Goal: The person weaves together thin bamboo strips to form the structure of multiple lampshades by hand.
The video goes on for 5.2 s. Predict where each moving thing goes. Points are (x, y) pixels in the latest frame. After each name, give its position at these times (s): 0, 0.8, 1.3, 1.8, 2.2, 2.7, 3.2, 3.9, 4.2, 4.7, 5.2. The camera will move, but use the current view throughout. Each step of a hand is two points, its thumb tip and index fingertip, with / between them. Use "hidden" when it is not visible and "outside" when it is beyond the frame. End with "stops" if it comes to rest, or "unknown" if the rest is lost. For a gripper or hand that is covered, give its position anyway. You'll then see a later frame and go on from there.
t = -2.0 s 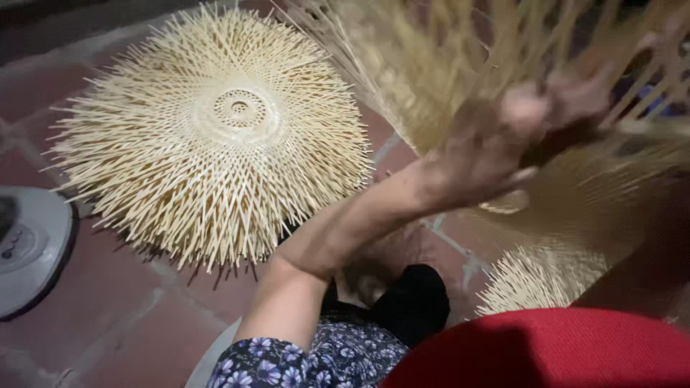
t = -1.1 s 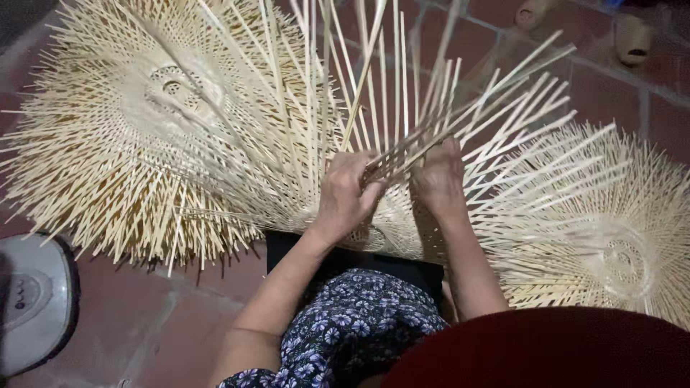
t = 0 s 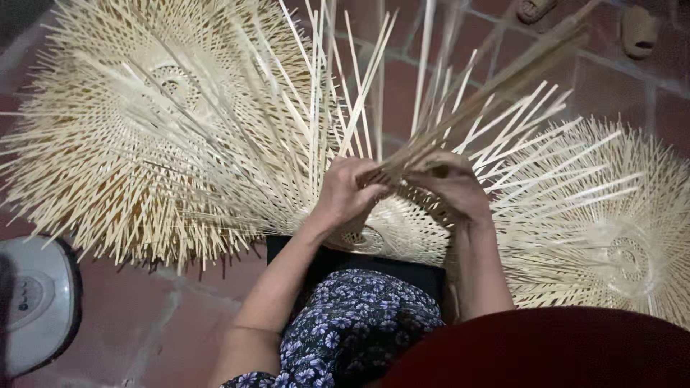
left hand: (392, 186)/(387, 178) (391, 182)/(395, 181) (404, 189)/(398, 184) (401, 182)/(388, 172) (400, 188)/(398, 178) (396, 179)/(392, 176) (400, 184)/(396, 182) (403, 192)/(396, 181) (397, 178)/(380, 153) (391, 178)/(377, 162) (390, 177)/(381, 165)
right hand: (415, 181)/(409, 183) (415, 159)/(418, 148) (393, 169)/(404, 153) (459, 186)/(441, 183) (436, 148)/(458, 119) (463, 143)/(470, 138) (417, 158)/(423, 156) (427, 161)/(423, 148) (431, 145)/(439, 133) (435, 142)/(429, 148) (427, 143)/(432, 145)

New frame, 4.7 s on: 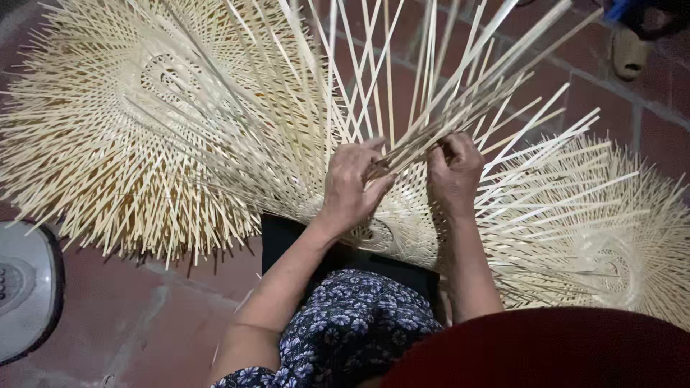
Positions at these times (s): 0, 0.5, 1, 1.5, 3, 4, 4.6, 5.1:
left hand: (393, 178)/(381, 161) (392, 177)/(383, 165) (412, 186)/(407, 183) (400, 183)/(394, 173) (401, 180)/(395, 169) (403, 181)/(399, 177) (401, 183)/(391, 180) (403, 172)/(397, 152)
right hand: (435, 144)/(430, 151) (428, 145)/(432, 148) (396, 170)/(415, 142) (475, 189)/(450, 180) (443, 161)/(438, 167) (420, 143)/(427, 133) (431, 162)/(429, 166) (423, 145)/(426, 140)

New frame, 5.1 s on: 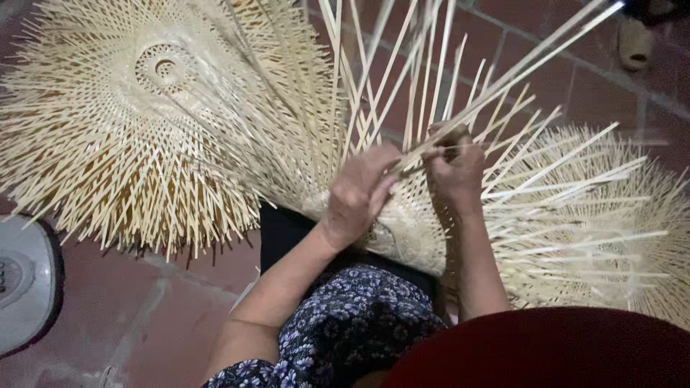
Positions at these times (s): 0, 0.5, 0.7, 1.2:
left hand: (406, 167)/(400, 147) (384, 171)/(377, 159) (396, 186)/(385, 153) (386, 183)/(385, 169)

